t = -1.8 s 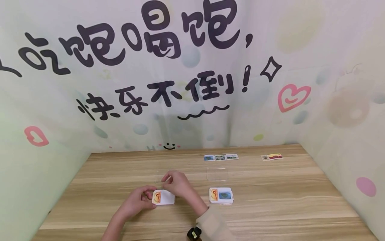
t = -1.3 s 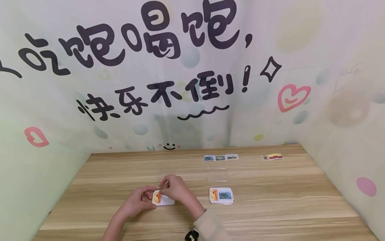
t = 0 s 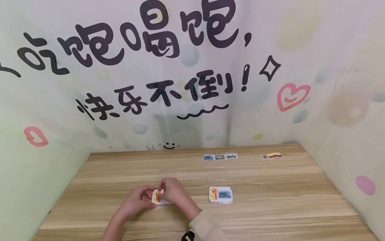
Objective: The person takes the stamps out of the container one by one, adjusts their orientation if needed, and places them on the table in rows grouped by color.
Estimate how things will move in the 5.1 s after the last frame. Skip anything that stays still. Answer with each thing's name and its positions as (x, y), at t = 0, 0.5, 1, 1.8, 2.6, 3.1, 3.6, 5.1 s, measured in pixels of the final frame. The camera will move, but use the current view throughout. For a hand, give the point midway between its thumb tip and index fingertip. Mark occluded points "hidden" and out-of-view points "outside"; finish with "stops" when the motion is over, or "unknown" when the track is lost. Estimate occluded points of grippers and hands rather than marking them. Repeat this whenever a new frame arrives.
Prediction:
orange and yellow stamp: (156, 197) (157, 196) (158, 196) (162, 194) (161, 193) (161, 192) (163, 189) (171, 184)
right hand: (158, 195) (159, 195) (161, 194) (161, 193) (164, 189) (165, 188) (166, 186) (174, 181)

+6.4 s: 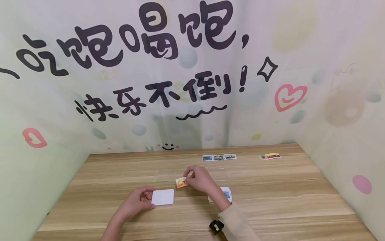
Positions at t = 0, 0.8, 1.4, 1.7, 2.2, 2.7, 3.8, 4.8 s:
orange and yellow stamp: (182, 182) (188, 180) (193, 178) (195, 177) (198, 175) (203, 173) (215, 167) (223, 161)
right hand: (185, 180) (191, 177) (196, 175) (199, 174) (201, 172) (206, 171) (218, 166) (226, 160)

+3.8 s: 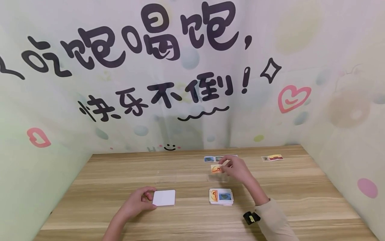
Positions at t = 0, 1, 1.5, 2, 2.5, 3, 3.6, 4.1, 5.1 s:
orange and yellow stamp: (217, 169) (225, 162) (230, 160) (234, 159) (237, 158) (241, 158) (244, 157) (247, 157) (252, 157)
right hand: (220, 167) (228, 161) (232, 159) (236, 158) (240, 157) (243, 156) (247, 155) (250, 155) (254, 155)

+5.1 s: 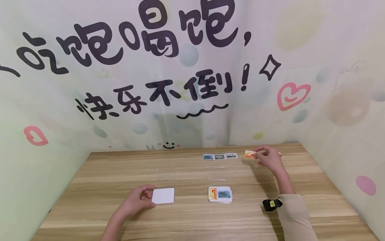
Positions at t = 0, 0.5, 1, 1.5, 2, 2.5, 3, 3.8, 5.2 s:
right hand: (254, 153) (256, 153) (258, 154) stops

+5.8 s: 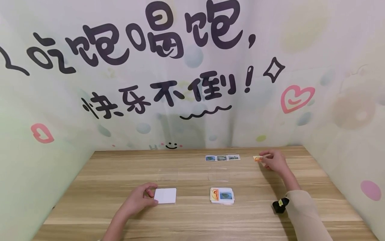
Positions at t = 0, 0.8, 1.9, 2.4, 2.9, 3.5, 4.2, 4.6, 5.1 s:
left hand: (158, 194) (162, 192) (169, 190) (172, 190) (176, 189) (181, 189) (190, 190) (193, 191) (196, 191)
right hand: (260, 157) (257, 160) (252, 164) (251, 166) (248, 168) (245, 170) (243, 171) (241, 172) (237, 173)

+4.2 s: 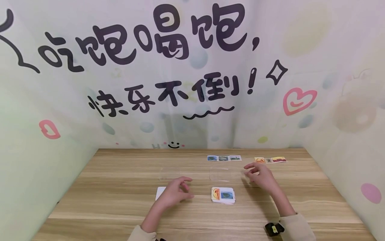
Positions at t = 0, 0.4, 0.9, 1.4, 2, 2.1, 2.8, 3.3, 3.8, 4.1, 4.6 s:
left hand: (192, 189) (194, 189) (198, 189) (203, 190) (207, 192) (208, 192) (212, 193) stops
right hand: (245, 171) (242, 172) (239, 173) (237, 176) (234, 180) (234, 180) (232, 184) (231, 186) (231, 188) (230, 190) (231, 192)

